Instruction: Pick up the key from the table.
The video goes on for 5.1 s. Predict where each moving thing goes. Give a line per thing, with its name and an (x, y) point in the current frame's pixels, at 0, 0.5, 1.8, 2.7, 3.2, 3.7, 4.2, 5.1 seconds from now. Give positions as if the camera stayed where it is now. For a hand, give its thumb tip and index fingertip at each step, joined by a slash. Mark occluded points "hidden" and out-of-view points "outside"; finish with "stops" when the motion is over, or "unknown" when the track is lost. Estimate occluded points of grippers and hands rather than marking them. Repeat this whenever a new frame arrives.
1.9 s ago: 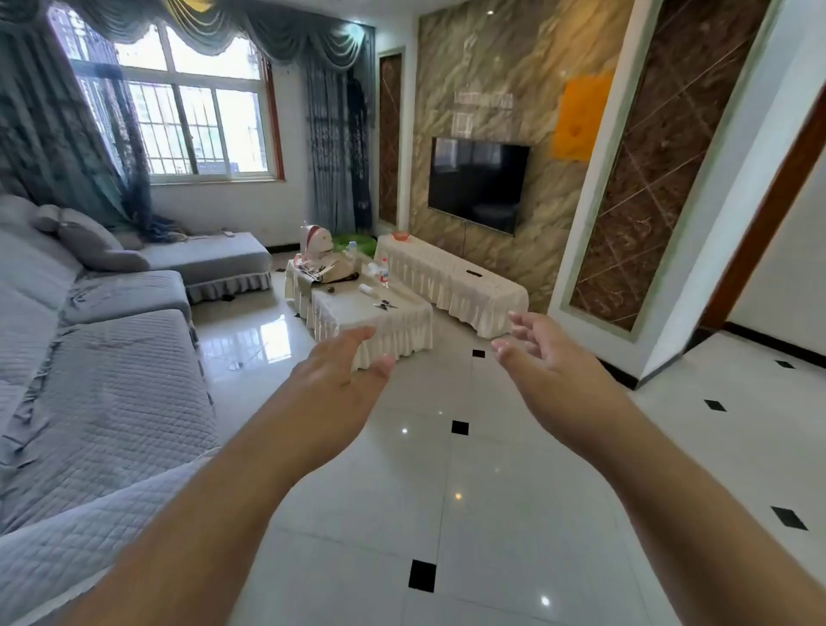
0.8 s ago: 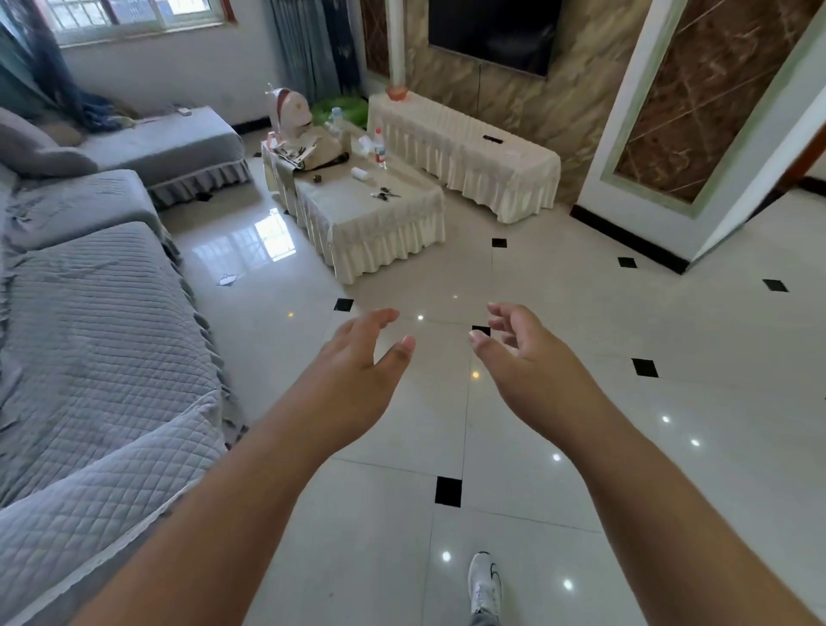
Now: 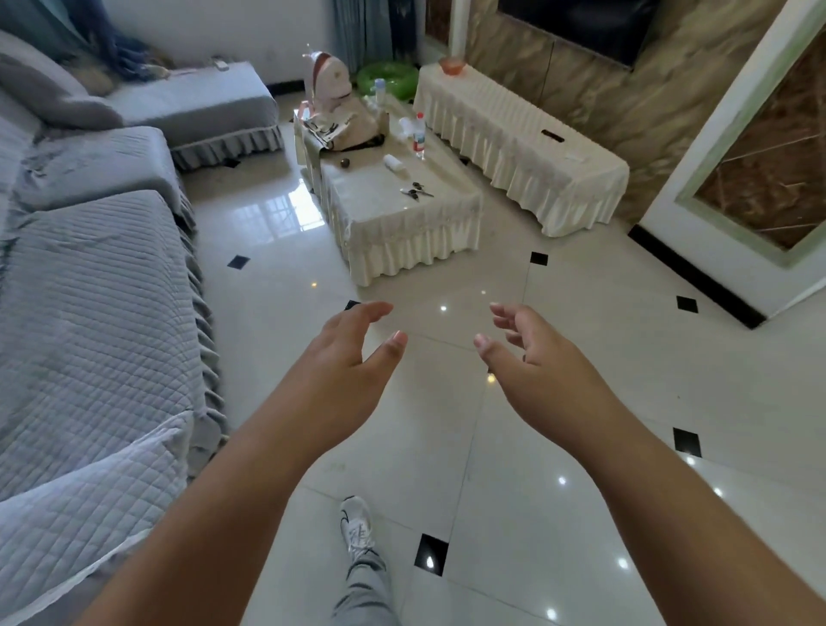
left hand: (402, 332)/(394, 302) (347, 203)/(350, 194) (411, 95)/(408, 95) (386, 64)/(383, 68) (406, 53)/(399, 56) (407, 54)/(400, 59) (405, 48)/(400, 53) (412, 132)/(406, 136)
right hand: (482, 333)/(490, 300) (422, 198)/(437, 189) (451, 90)/(453, 91) (414, 70)/(419, 71) (432, 54)/(434, 57) (431, 58)/(432, 63) (426, 58)/(429, 63) (432, 139)/(431, 139)

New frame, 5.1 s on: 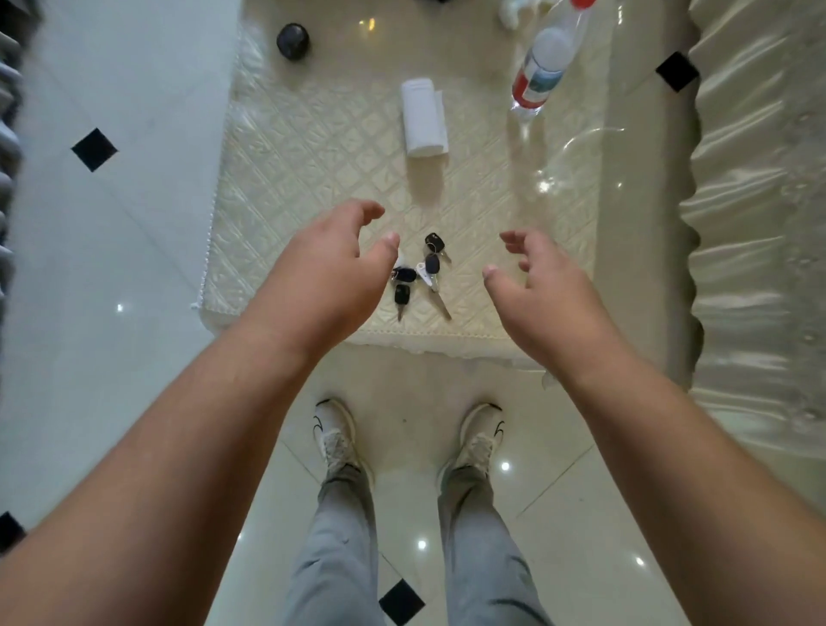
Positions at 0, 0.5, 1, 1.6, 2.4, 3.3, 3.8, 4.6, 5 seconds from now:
black keys with white oval fob: (403, 279) (403, 279) (403, 279) (405, 240) (389, 220) (393, 236) (394, 238) (405, 170) hidden
metal key with white tag: (432, 288) (432, 288) (432, 288) (432, 288) (432, 288) (432, 288) (429, 289) (447, 229) outside
left hand: (392, 226)/(380, 199) (389, 264)/(382, 251) (407, 277)/(395, 277) (407, 235)/(406, 233) (405, 219)/(405, 211) (394, 231)/(390, 228) (394, 234)/(391, 231) (401, 154)/(397, 153) unknown
right hand: (489, 263)/(504, 228) (444, 284)/(454, 263) (440, 286)/(448, 268) (436, 250)/(440, 233) (416, 232)/(415, 229) (429, 301)/(440, 296) (432, 306)/(434, 310) (444, 238)/(455, 201) outside

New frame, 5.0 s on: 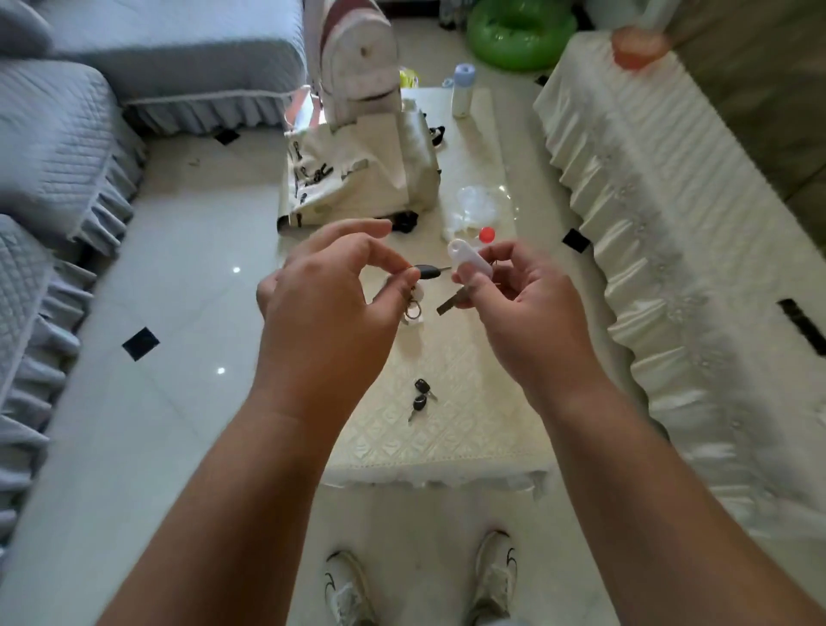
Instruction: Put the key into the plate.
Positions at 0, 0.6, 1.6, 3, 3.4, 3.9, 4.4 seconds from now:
black keys with white oval fob: (418, 284) hidden hidden hidden hidden hidden outside

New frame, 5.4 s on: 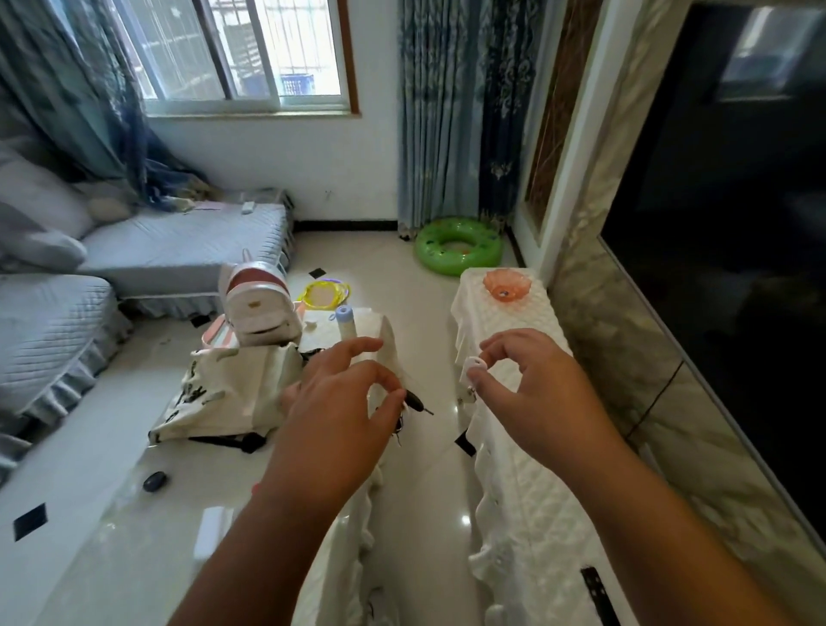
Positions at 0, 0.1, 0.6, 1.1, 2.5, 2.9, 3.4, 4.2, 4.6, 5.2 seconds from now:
black keys with white oval fob: (408, 407) (408, 386) (378, 273) (383, 219) (416, 136) (450, 130) (500, 144) (519, 211) (516, 250) (512, 275)
metal key with white tag: (472, 374) (471, 361) (421, 263) (418, 206) (441, 137) (469, 131) (516, 148) (522, 228) (514, 274) (503, 289)
left hand: (405, 393)/(401, 393) (403, 374)/(400, 373) (371, 261)/(371, 260) (378, 207)/(377, 204) (414, 127)/(413, 127) (450, 120)/(449, 120) (500, 134)/(501, 134) (519, 201)/(519, 200) (517, 243)/(516, 240) (512, 267)/(513, 267)
right hand: (469, 367)/(478, 371) (463, 350)/(472, 354) (411, 250)/(415, 252) (413, 194)/(417, 196) (438, 124)/(441, 127) (468, 119)/(470, 122) (516, 137)/(516, 139) (525, 217)/(524, 216) (518, 262)/(517, 264) (507, 279)/(508, 281)

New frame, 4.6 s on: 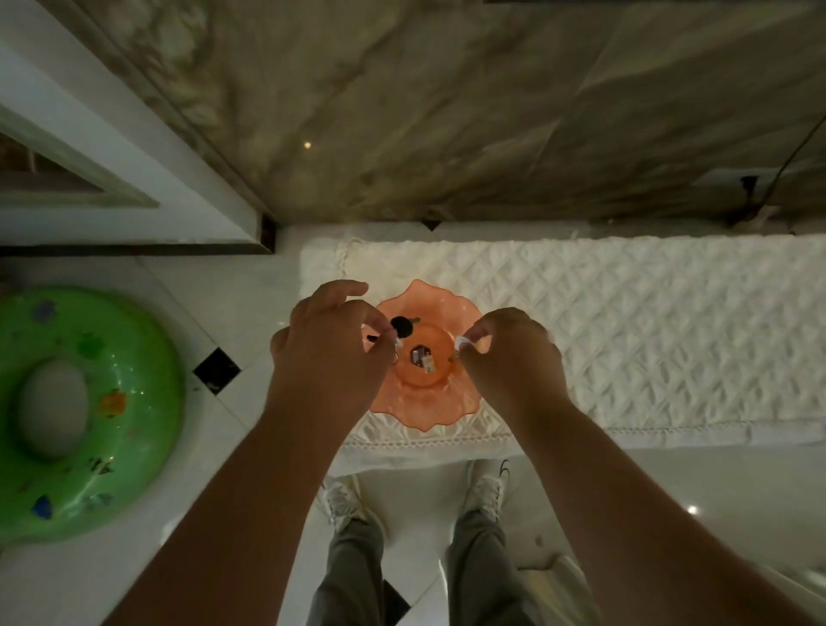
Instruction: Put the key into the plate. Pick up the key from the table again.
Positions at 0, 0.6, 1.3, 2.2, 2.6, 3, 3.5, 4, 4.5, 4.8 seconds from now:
black keys with white oval fob: (399, 332) (414, 340) (407, 370) (407, 370) (407, 370) (407, 370) (407, 370) hidden hidden hidden
metal key with white tag: (462, 345) (431, 362) (428, 381) (428, 381) (428, 381) (428, 381) (428, 381) hidden hidden hidden
left hand: (393, 331)/(388, 335) (411, 341)/(410, 339) (401, 338)/(394, 323) unknown
right hand: (463, 337)/(465, 338) (435, 359)/(431, 354) (457, 322)/(455, 308) unknown

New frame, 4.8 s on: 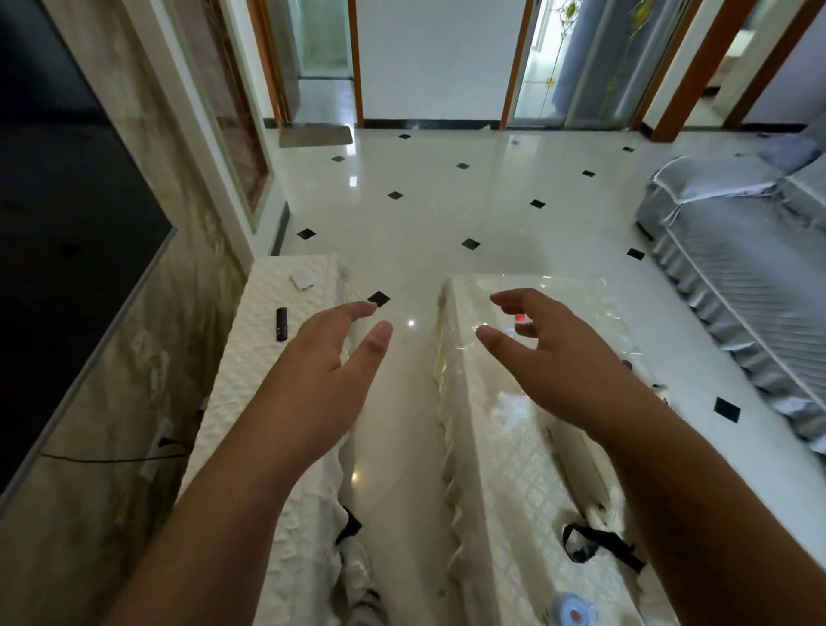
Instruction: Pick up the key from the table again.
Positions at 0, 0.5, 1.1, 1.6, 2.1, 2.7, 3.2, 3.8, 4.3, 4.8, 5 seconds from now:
left hand: (383, 323)/(379, 295) (307, 171)/(314, 167) (340, 112)/(340, 107) (362, 76)/(359, 73) (370, 49)/(370, 46) (413, 31)/(415, 29) (470, 26)/(473, 25) (522, 30)/(530, 31) (552, 40)/(562, 43) (611, 52)/(622, 54) (631, 58)/(641, 62)
right hand: (480, 325)/(493, 291) (374, 195)/(393, 181) (382, 121)/(395, 117) (400, 90)/(409, 89) (400, 56)/(411, 57) (439, 39)/(449, 43) (485, 30)/(493, 33) (536, 39)/(548, 44) (564, 53)/(574, 60) (625, 67)/(635, 76) (638, 78)/(649, 87)

